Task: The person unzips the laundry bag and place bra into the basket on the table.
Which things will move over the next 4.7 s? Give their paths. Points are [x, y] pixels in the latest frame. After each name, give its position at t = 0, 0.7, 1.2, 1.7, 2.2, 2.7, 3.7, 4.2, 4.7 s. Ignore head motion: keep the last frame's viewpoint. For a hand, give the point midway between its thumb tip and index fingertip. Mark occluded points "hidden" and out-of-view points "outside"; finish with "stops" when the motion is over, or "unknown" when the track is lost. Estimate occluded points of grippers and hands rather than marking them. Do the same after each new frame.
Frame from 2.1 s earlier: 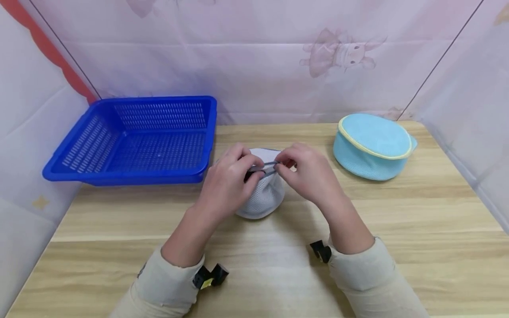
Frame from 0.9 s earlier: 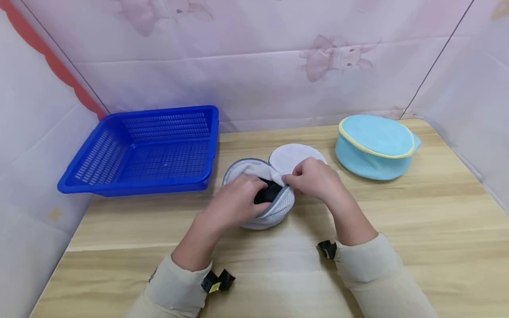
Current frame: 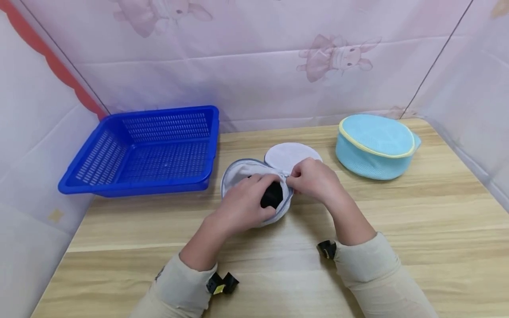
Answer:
white mesh laundry bag: [258, 191] [260, 190] [260, 190] [260, 190] [261, 190] [261, 188] [258, 192] [257, 191] [257, 156]
black rolled bra: [270, 194] [212, 142] [193, 165] [198, 157] stops
black folded bra: hidden [262, 185] [262, 185] [262, 185] [264, 187] [261, 178] [164, 144] [177, 164] [174, 163]
left hand: [274, 193] [216, 135] [192, 151] [205, 151] [264, 185] [259, 177] [164, 141] [185, 163] [184, 162]
right hand: [289, 185] [293, 182] [293, 182] [293, 182] [287, 186] [288, 187] [287, 178] [284, 178] [277, 142]

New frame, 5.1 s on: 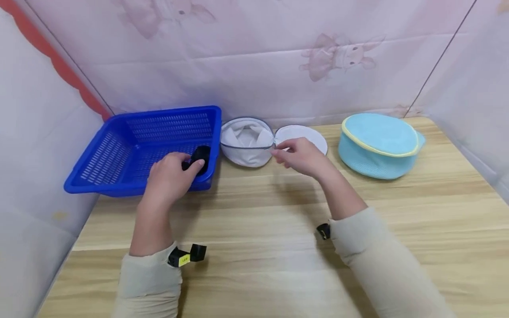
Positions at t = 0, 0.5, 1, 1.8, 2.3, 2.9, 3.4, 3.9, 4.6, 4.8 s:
turquoise laundry bag with yellow zipper: [379, 146] [376, 146] [376, 146] [374, 146] [376, 146] [375, 144] [367, 161] [333, 191] [326, 199] [312, 207]
left hand: [194, 158] [229, 156] [234, 162] [240, 168] [240, 172] [243, 173] [249, 174] [279, 187] [286, 201] [281, 198]
right hand: [272, 150] [365, 147] [374, 147] [397, 146] [399, 142] [401, 147] [402, 140] [354, 156] [318, 156] [311, 161]

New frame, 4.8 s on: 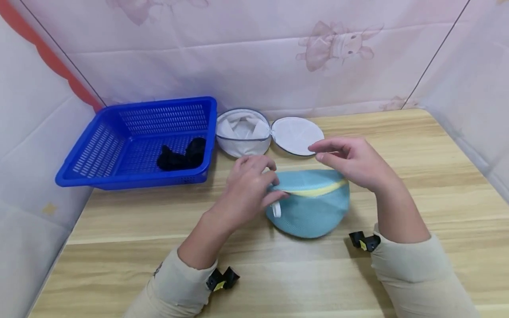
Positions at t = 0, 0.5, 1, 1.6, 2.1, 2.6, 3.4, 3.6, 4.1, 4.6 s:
turquoise laundry bag with yellow zipper: [309, 200] [289, 189] [288, 181] [280, 177] [280, 178] [283, 176] [279, 176] [281, 177] [280, 182] [266, 187]
left hand: [278, 190] [268, 176] [265, 169] [270, 175] [263, 179] [247, 170] [240, 164] [241, 166] [272, 170] [273, 171]
right hand: [308, 153] [291, 167] [290, 159] [269, 178] [297, 154] [314, 144] [318, 142] [313, 144] [290, 159] [276, 170]

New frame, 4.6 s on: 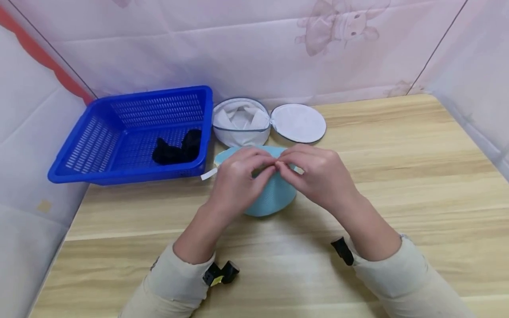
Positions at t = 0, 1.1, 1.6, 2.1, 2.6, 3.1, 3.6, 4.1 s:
turquoise laundry bag with yellow zipper: [266, 181] [283, 168] [282, 169] [285, 179] [286, 191] [282, 190] [286, 173] [285, 170]
left hand: [273, 164] [237, 143] [238, 141] [258, 151] [276, 165] [268, 165] [244, 150] [233, 143]
right hand: [275, 163] [331, 125] [319, 129] [303, 140] [280, 161] [285, 156] [316, 134] [326, 128]

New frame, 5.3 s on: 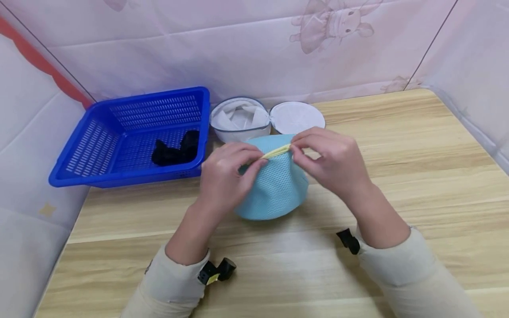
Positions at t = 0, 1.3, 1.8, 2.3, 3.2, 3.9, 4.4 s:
turquoise laundry bag with yellow zipper: [273, 179] [281, 173] [280, 174] [280, 175] [280, 173] [288, 183] [294, 185]
left hand: [262, 157] [267, 202] [247, 204] [244, 198] [243, 167] [266, 190] [287, 175]
right hand: [289, 147] [301, 151] [303, 165] [298, 169] [293, 162] [317, 145] [326, 151]

